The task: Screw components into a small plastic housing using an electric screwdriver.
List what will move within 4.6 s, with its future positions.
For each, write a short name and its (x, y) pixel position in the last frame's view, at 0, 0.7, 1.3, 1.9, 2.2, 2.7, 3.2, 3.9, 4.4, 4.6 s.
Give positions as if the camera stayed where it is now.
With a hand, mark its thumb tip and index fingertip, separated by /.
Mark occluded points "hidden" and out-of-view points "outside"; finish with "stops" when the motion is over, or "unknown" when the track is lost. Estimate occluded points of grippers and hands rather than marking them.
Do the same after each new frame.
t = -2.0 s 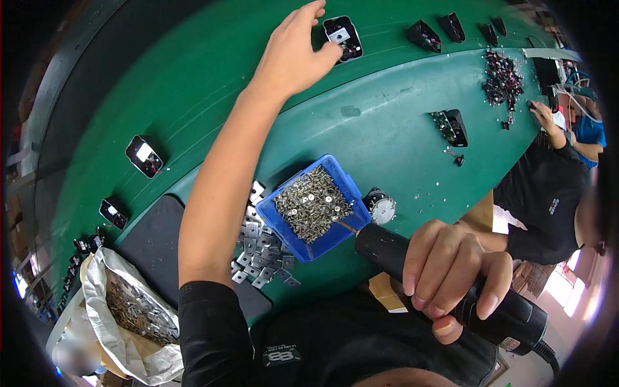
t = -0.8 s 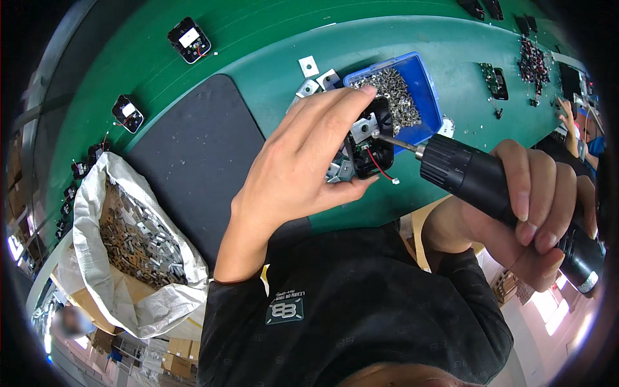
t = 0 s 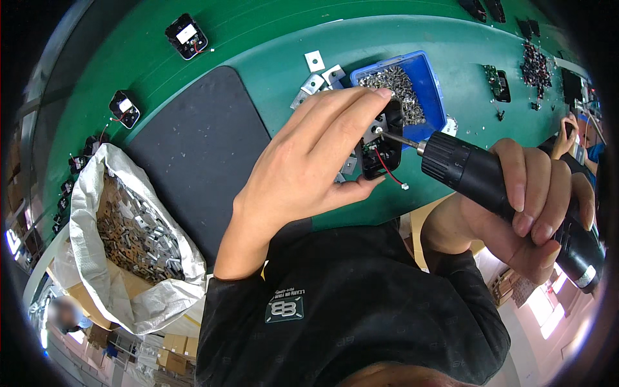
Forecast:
black electric screwdriver: (508, 195) (509, 194) (502, 215) (497, 211) (492, 201) (490, 203) (493, 204) (490, 202) (497, 202) (504, 184)
black plastic housing: (380, 138) (278, 101) (264, 100) (264, 100) (264, 100) (276, 116) (351, 151) (358, 152) (369, 154) (381, 123)
left hand: (366, 171)/(390, 95) (283, 127)/(267, 68) (364, 164)/(363, 139) (361, 165)/(362, 139) (289, 147)/(247, 73) (295, 141)/(257, 82) (353, 170)/(353, 106) (356, 176)/(362, 108) (367, 181)/(380, 112) (355, 148)/(386, 82)
right hand: (544, 266)/(581, 228) (545, 271)/(578, 236) (537, 290)/(574, 250) (528, 305)/(569, 257) (528, 287)/(570, 246) (529, 280)/(569, 243) (531, 287)/(572, 244) (523, 282)/(559, 247) (517, 286)/(550, 255) (535, 274)/(573, 249)

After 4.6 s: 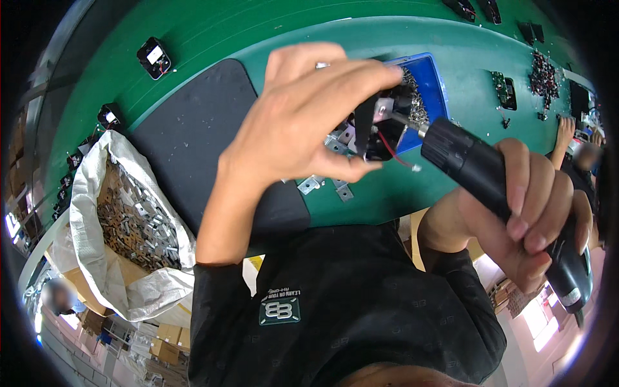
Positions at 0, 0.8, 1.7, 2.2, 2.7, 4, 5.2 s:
black electric screwdriver: (505, 192) (541, 181) (495, 117) (532, 157) (539, 186) (536, 159) (534, 190)
black plastic housing: (383, 122) (424, 78) outside (225, 14) stops
square metal plate with hole: (320, 58) (320, 58) (320, 58) (314, 62) outside outside hidden
left hand: (357, 147)/(391, 81) (392, 112)/(397, 101) (279, 35)/(282, 19) (308, 68)/(311, 52) (448, 3)/outside outside (399, 120)/(416, 105)
right hand: (531, 286)/(571, 264) (560, 227)/(590, 201) (484, 107)/(518, 77) (562, 211)/(588, 179) (543, 239)/(581, 230) (541, 214)/(583, 195) (559, 265)/(582, 242)

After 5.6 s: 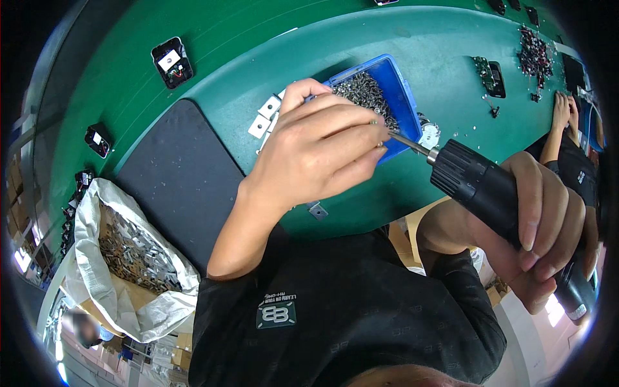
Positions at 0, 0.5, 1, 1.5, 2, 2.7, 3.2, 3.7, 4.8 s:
black electric screwdriver: (515, 215) (508, 215) (504, 216) (503, 211) (506, 199) (547, 197) (542, 195) (539, 191) (494, 158)
black plastic housing: (386, 1) (386, 1) (386, 1) (386, 1) (386, 1) (375, 4) (399, 99) (401, 110) (221, 20)
square metal plate with hole: hidden hidden hidden hidden hidden outside (404, 85) hidden (216, 16)
small silver screw: (380, 141) (379, 135) (376, 136) (376, 136) (383, 119) (425, 95) (409, 85) hidden hidden
left hand: (364, 155)/(375, 142) (365, 140)/(382, 124) (367, 141)/(376, 123) (369, 145)/(384, 119) (374, 143)/(382, 81) (378, 36)/outside (386, 118)/(461, 34) (379, 123)/(465, 41) (237, 40)/outside
right hand: (535, 299)/(570, 274) (526, 301)/(563, 279) (512, 306)/(558, 284) (513, 303)/(557, 280) (514, 297)/(563, 268) unknown

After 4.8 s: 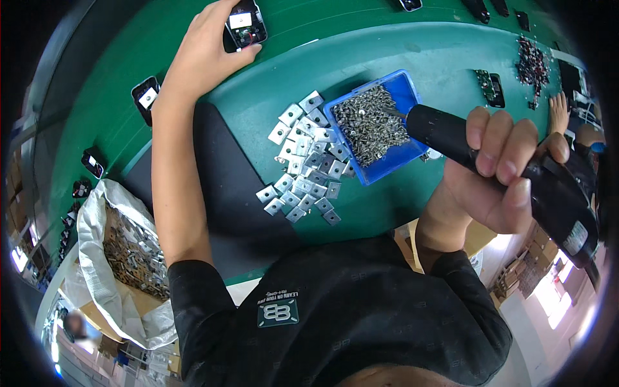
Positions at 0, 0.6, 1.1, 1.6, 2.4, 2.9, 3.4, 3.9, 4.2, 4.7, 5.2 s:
black electric screwdriver: (503, 163) (528, 206) (532, 199) (521, 196) (512, 219) (512, 213) (534, 220) (524, 195) (516, 188) (515, 198) (513, 195)
black plastic housing: (245, 24) (190, 55) stops
black plastic housing: (410, 3) (410, 3) (410, 3) (410, 3) (410, 3) (410, 3) (410, 3) (333, 6) (250, 107) stops
square metal plate with hole: (241, 20) (189, 50) stops
small silver screw: hidden hidden hidden (380, 163) (393, 159) (394, 158) (434, 148) (427, 136) (415, 136) (408, 146) (413, 144)
left hand: (260, 46)/outside (367, 139)/(359, 143) (377, 120)/(385, 113) (380, 172)/(371, 150) (390, 167)/(391, 150) (386, 166)/(391, 148) (367, 22)/outside (324, 27)/(312, 4) (258, 134)/(248, 95) (277, 148)/(270, 131) (266, 145)/(265, 123)
right hand: (518, 206)/(565, 151) (537, 267)/(579, 241) (546, 263)/(583, 234) (545, 270)/(556, 246) (543, 293)/(544, 271) (535, 294)/(543, 268) (535, 277)/(576, 251) (543, 256)/(573, 232) (547, 247)/(575, 220) (544, 254)/(573, 227) (546, 255)/(572, 228)

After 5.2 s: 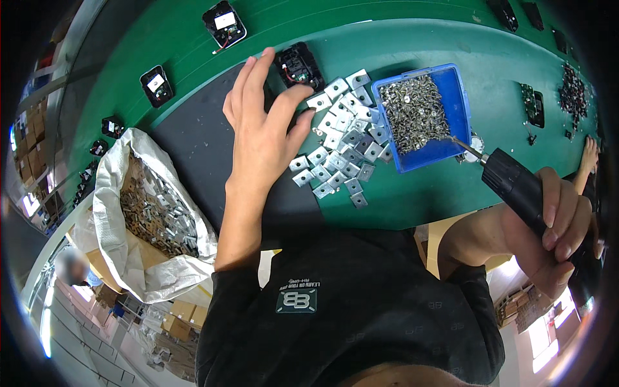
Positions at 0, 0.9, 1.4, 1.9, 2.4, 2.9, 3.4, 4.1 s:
black electric screwdriver: (542, 213) (540, 214) (542, 210) (538, 217) (529, 239) (529, 241) (527, 237) (525, 233)
black plastic housing: (299, 69) (299, 69) (299, 69) (288, 70) (376, 120) (275, 96) (273, 103) (273, 102)
square metal plate with hole: (319, 102) (298, 72) (291, 65) (288, 63) (366, 106) (274, 86) (273, 94) (274, 93)
small silver screw: (454, 139) (450, 139) (452, 135) (447, 141) (420, 156) (426, 161) (426, 162) (419, 160)
left hand: (306, 115)/(309, 92) (287, 86)/(285, 77) (284, 76)/(278, 52) (315, 100)/(270, 35) (378, 148)/(372, 60) (296, 118)/(271, 98) (274, 118)/(261, 113) (293, 124)/(257, 70)
right hand: (560, 283)/(589, 262) (558, 278)/(587, 252) (563, 278)/(590, 254) (560, 286)/(580, 268) (538, 340)/(550, 310) (543, 322)/(549, 298) (541, 317)/(547, 294) (544, 312)/(548, 290)

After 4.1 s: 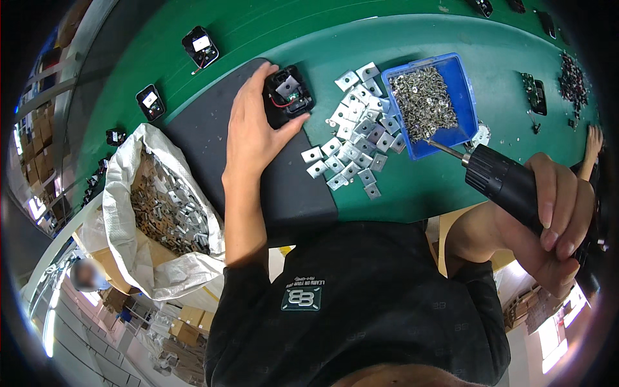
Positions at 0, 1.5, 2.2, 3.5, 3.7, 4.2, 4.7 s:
black electric screwdriver: (537, 205) (531, 224) (525, 126) (565, 187) (566, 195) (564, 177) (564, 175)
black plastic housing: (288, 94) (426, 164) (282, 20) (275, 14) stops
square metal plate with hole: (287, 87) (426, 153) (282, 15) (274, 11) stops
square metal plate with hole: (346, 81) (346, 81) (346, 81) (396, 25) outside outside outside
left hand: (306, 118)/(271, 65) (414, 191)/(439, 120) (293, 40)/outside (396, 29)/(382, 24) outside outside outside
right hand: (564, 281)/(564, 261) (534, 325)/(570, 294) (529, 130)/(558, 79) unknown

